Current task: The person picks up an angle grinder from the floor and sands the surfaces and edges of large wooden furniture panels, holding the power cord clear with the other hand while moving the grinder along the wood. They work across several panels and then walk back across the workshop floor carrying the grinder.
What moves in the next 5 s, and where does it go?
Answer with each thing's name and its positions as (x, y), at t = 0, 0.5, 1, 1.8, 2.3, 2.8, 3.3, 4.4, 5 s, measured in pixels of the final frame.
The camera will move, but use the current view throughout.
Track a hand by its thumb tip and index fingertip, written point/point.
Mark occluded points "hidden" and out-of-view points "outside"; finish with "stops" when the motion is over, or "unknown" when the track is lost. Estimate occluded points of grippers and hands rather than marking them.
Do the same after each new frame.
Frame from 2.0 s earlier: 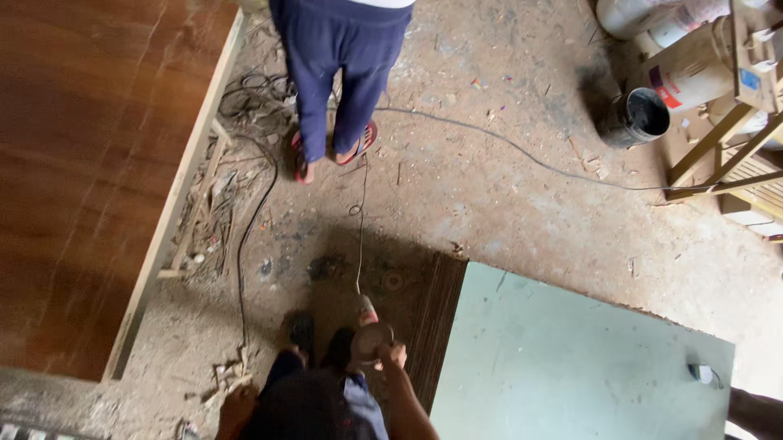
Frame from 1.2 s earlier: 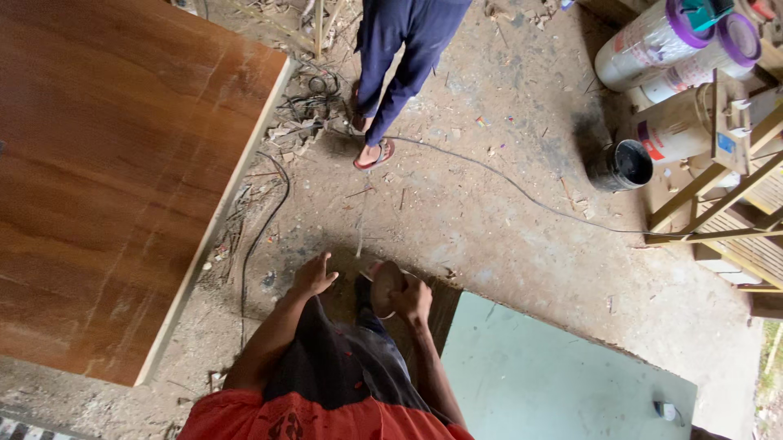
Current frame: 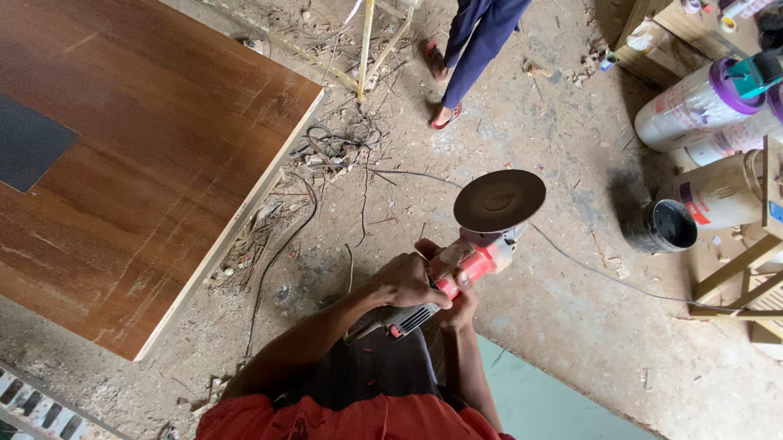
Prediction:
red and black angle grinder with sanding disc: (465, 263) (547, 304) (727, 361) (478, 209) (358, 215) (341, 236) (332, 207) (336, 126) (326, 112)
grinder power cord: (350, 269) (375, 299) (425, 250) (385, 301) (327, 205) (327, 205) (327, 205) (306, 247) (269, 298)
left hand: (446, 307)/(443, 274) (386, 324)/(384, 301) (419, 246)/(429, 285) (380, 292)/(368, 249) (346, 288)/(339, 280) (315, 309)/(315, 289) (315, 252)/(317, 240) (306, 219)/(307, 235) (264, 277)/(263, 295)
right hand: (464, 278)/(439, 248) (533, 319)/(531, 276) outside (472, 208)/(463, 196) (360, 204)/(345, 201) (329, 230)/(328, 218) (332, 187)/(328, 182) (323, 106)/(329, 104) (309, 99)/(321, 94)

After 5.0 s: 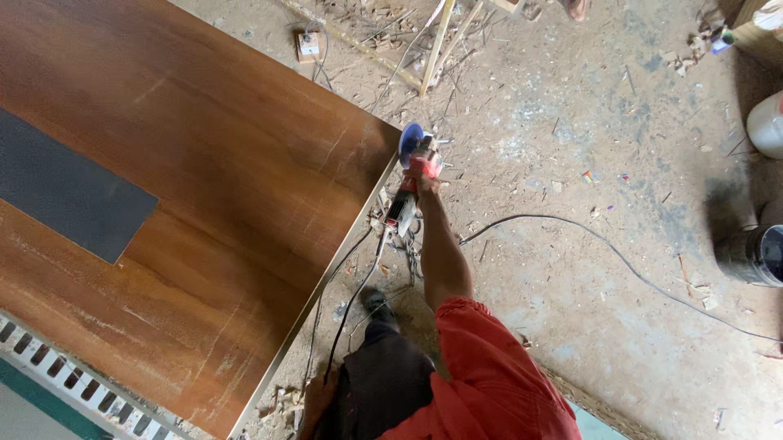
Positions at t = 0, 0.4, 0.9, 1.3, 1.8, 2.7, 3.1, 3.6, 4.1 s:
red and black angle grinder with sanding disc: (414, 174) (394, 206) (318, 340) outside (336, 401) (415, 176) (374, 236) (291, 396) outside
grinder power cord: (336, 342) (325, 354) outside outside outside (333, 346) (303, 393) outside outside
left hand: (341, 353)/(339, 366) (322, 384)/(324, 408) outside outside outside (339, 383)/(334, 391) (300, 423)/(295, 432) outside outside
right hand: (397, 161)/(409, 151) (370, 199)/(382, 185) (291, 338)/(302, 321) outside/(270, 427) (320, 393)/(329, 383) (397, 169)/(405, 161) (351, 235)/(360, 216) (264, 398)/(279, 382) outside

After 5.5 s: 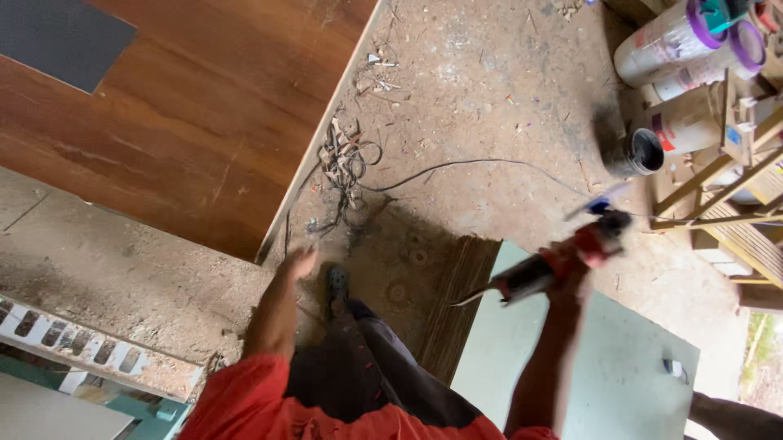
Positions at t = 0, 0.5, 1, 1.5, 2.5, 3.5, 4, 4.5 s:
red and black angle grinder with sanding disc: (573, 254) (650, 217) (639, 310) (675, 276) (454, 270) (224, 326) (201, 318) (87, 280)
grinder power cord: (343, 183) (377, 139) (418, 86) (485, 40) (201, 40) (151, 64) outside outside
right hand: (582, 245)/(574, 253) (664, 207)/(663, 194) (647, 303)/(655, 298) (661, 256)/(679, 254) (455, 255)/(460, 253) (226, 309)/(235, 318) (205, 296)/(224, 306) (86, 261)/(127, 265)

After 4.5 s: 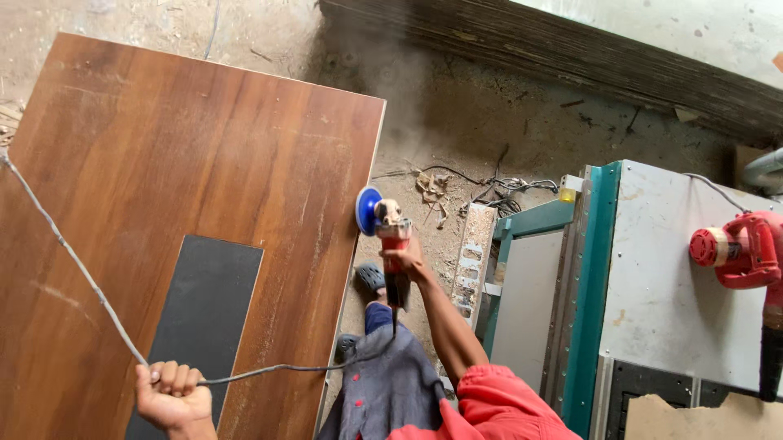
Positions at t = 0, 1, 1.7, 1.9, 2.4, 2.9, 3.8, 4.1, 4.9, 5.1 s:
red and black angle grinder with sanding disc: (391, 241) (391, 220) (383, 336) (387, 265) (366, 348) outside outside outside outside outside
grinder power cord: (214, 380) (194, 403) outside outside outside outside outside outside outside outside
left hand: (135, 363)/(157, 379) (121, 386)/(134, 415) outside outside outside outside outside outside outside outside
right hand: (376, 244)/(375, 220) (373, 230)/(376, 211) (366, 348)/(374, 317) (368, 268)/(388, 242) (348, 362)/(348, 336) outside outside outside outside outside

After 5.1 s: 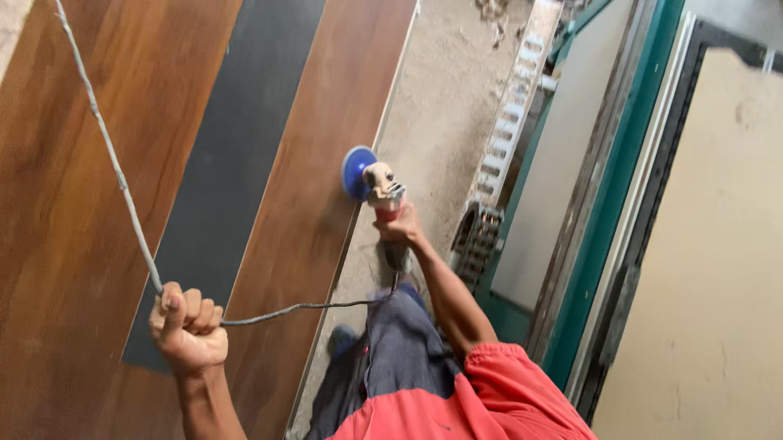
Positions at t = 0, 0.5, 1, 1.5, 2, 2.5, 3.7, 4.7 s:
red and black angle grinder with sanding disc: (387, 208) (377, 291) (391, 198) (338, 382) (367, 310) (346, 364) (353, 425) (348, 366)
grinder power cord: (235, 323) outside (231, 418) outside outside outside outside outside
left hand: (173, 299)/(174, 324) (142, 425)/outside (175, 394)/(179, 423) outside outside outside outside outside
right hand: (368, 218)/(374, 195) (363, 294)/(366, 276) (371, 209)/(375, 186) (321, 397)/(334, 360) (351, 321)/(358, 294) (328, 378)/(333, 353) (334, 434)/(345, 413) (329, 373)/(337, 353)

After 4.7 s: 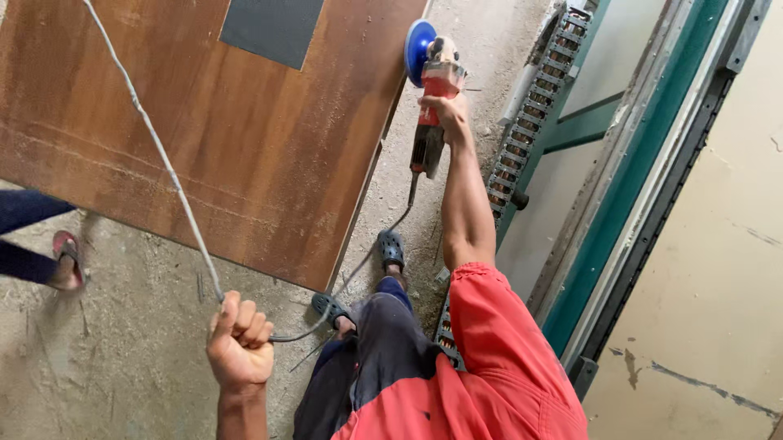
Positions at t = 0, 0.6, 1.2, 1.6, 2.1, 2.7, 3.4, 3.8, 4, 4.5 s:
red and black angle grinder with sanding disc: (436, 98) (372, 279) (407, 185) (362, 313) (389, 296) (360, 366) (311, 372) (312, 340) (310, 334) (191, 293)
grinder power cord: (279, 340) (228, 363) (232, 358) (220, 368) (183, 373) (152, 323) (65, 284) (92, 275) (82, 275) (11, 197)
left hand: (225, 303)/(226, 324) (179, 319)/(178, 342) (183, 316)/(183, 343) (188, 321)/(181, 339) (148, 329)/(139, 348) (170, 327)/(155, 345) outside (61, 225)/(40, 247) (64, 225)/(52, 234) (19, 208)/(33, 207)
right hand: (417, 99)/(423, 89) (361, 290)/(370, 265) (388, 192)/(396, 178) (348, 327)/(352, 302) (370, 302)/(379, 289) (342, 369)/(355, 348) (306, 354)/(312, 355) (306, 327)/(324, 326) (306, 320)/(325, 322) (179, 280)/(198, 282)

